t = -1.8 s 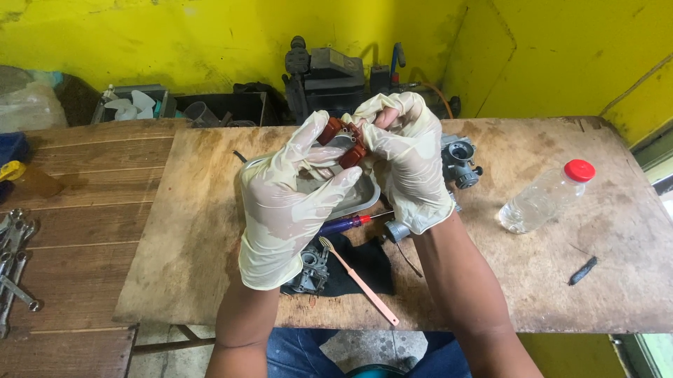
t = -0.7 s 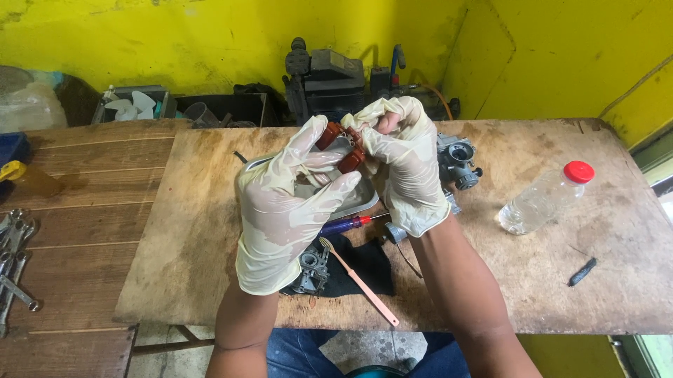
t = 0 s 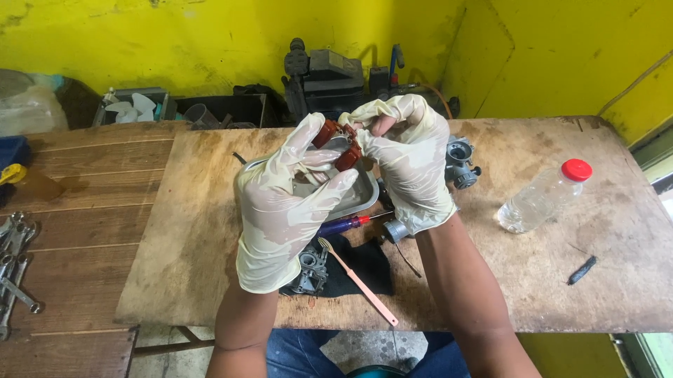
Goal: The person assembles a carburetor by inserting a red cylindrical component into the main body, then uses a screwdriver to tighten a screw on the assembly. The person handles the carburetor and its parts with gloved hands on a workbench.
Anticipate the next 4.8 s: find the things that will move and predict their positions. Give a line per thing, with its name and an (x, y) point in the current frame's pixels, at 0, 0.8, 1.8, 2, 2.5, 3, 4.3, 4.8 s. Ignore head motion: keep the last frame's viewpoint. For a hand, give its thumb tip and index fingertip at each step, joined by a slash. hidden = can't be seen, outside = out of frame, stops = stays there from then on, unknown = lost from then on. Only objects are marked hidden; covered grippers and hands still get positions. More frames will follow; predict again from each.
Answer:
red carburetor float: (339, 143) (317, 128) (323, 125) (323, 127) (336, 144) (329, 222) (324, 276) (321, 264)
open gray carburetor body: (309, 272) (309, 272) (309, 272) (309, 272) (309, 272) hidden (310, 269) (309, 258)
left hand: (350, 169)/(315, 117) (330, 147)/(288, 111) (327, 145)/(299, 118) (332, 142)/(301, 110) (337, 168)/(315, 130) (322, 256)/(314, 214) (317, 287)/(318, 243) (324, 268)/(318, 235)
right hand: (354, 132)/(380, 131) (336, 146)/(357, 130) (338, 141)/(335, 119) (340, 143)/(335, 116) (338, 168)/(342, 136) (329, 236)/(337, 213) (328, 286)/(331, 267) (323, 275)/(323, 253)

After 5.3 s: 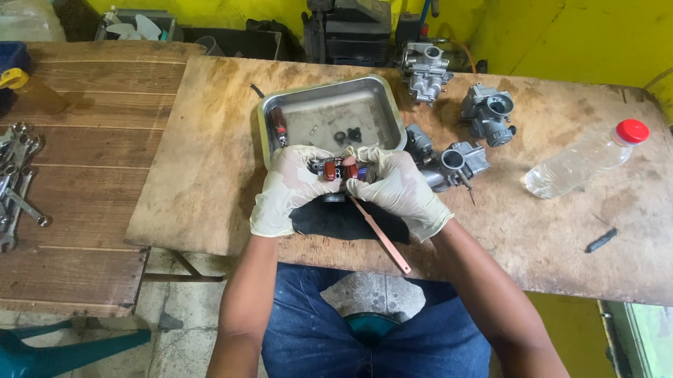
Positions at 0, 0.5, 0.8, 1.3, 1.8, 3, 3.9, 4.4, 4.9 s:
red carburetor float: (340, 170) (339, 180) (340, 181) (338, 181) stops
left hand: (344, 184)/(335, 158) (347, 195)/(343, 159) (344, 196)/(341, 157) (343, 202)/(341, 156) (345, 201)/(340, 157) (340, 176)/(338, 151) (337, 165)/(338, 155) stops
right hand: (349, 179)/(350, 156) (349, 189)/(350, 164) (352, 194)/(354, 170) (345, 191)/(345, 164) (350, 194)/(344, 169) (350, 192)/(343, 169) (347, 195)/(339, 174) (344, 195)/(340, 171) (347, 195)/(350, 175)

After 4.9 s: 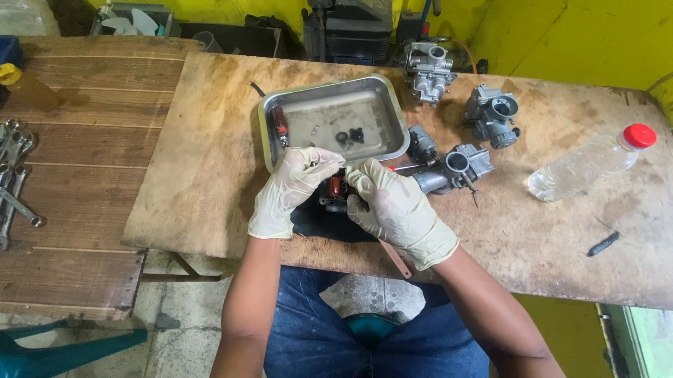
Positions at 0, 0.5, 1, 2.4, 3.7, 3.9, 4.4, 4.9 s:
red carburetor float: (338, 187) (337, 192) (330, 208) stops
left hand: (342, 166)/(345, 160) (343, 172)/(342, 159) (338, 176)/(335, 166) (332, 194)/(336, 171) stops
right hand: (351, 198)/(354, 178) (351, 202)/(357, 185) (343, 206)/(342, 202) (352, 202)/(351, 191) (337, 133)/(344, 133) (335, 133)/(337, 131) (344, 131)/(340, 123) (348, 189)/(353, 179)

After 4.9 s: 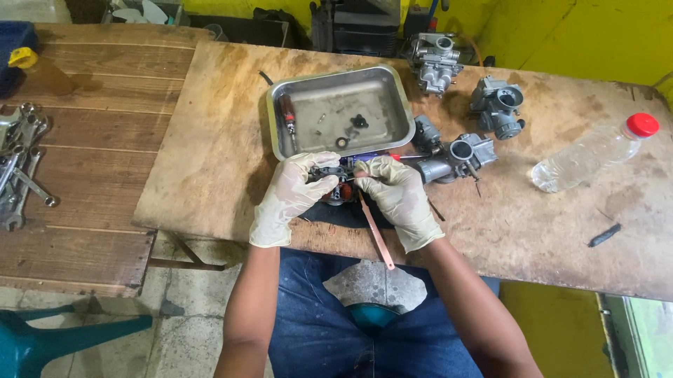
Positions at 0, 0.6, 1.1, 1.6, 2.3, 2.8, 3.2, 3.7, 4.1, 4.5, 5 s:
left hand: (338, 180)/(338, 158) (339, 179)/(339, 160) (338, 177)/(337, 154) (341, 181)/(335, 152) (340, 183)/(336, 154) (340, 184)/(336, 154) (342, 196)/(336, 150) (341, 210)/(337, 152) (339, 207)/(337, 159) stops
right hand: (353, 174)/(358, 165) (348, 178)/(354, 171) (349, 178)/(354, 170) (350, 179)/(353, 172) (350, 181)/(351, 173) (356, 181)/(352, 176) (355, 181)/(353, 176) (357, 182)/(353, 175) (353, 190)/(351, 175) (350, 194)/(350, 176) (358, 182)/(354, 172)

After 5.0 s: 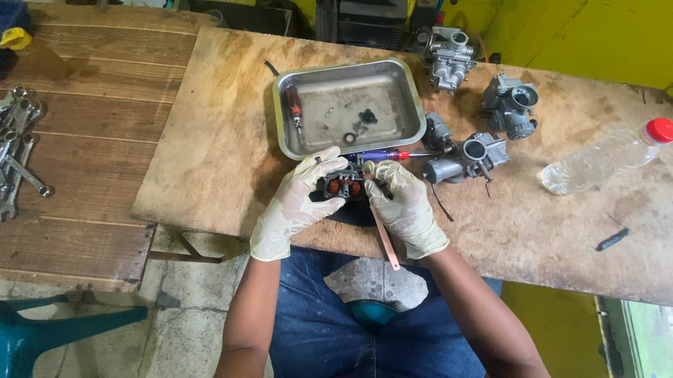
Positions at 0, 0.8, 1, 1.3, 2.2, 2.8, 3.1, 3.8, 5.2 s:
thin metal float pin: (360, 180) (383, 192) hidden hidden hidden hidden hidden hidden hidden
left hand: (344, 203)/(347, 163) (342, 200)/(343, 165) (342, 205)/(343, 166) (340, 199)/(338, 156) (340, 194)/(338, 165) (339, 193)/(337, 164) (339, 192)/(337, 165) (338, 190)/(337, 168) (343, 196)/(341, 175)
right hand: (368, 180)/(364, 170) (392, 200)/(397, 193) (386, 201)/(392, 188) (364, 197)/(373, 185) (358, 197)/(360, 186) (358, 198)/(362, 188) (359, 198)/(362, 188) (355, 196)/(359, 181) (349, 204)/(357, 186)

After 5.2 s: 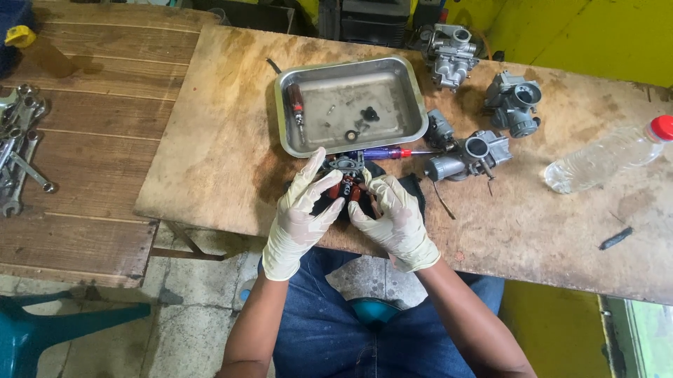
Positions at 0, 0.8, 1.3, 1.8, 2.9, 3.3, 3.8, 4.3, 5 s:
right hand: (351, 203)/(359, 185) (354, 198)/(361, 179) (355, 196)/(359, 179) (355, 197)/(359, 181) (356, 196)/(361, 180) (362, 191)/(362, 183) (355, 180)/(361, 175) stops

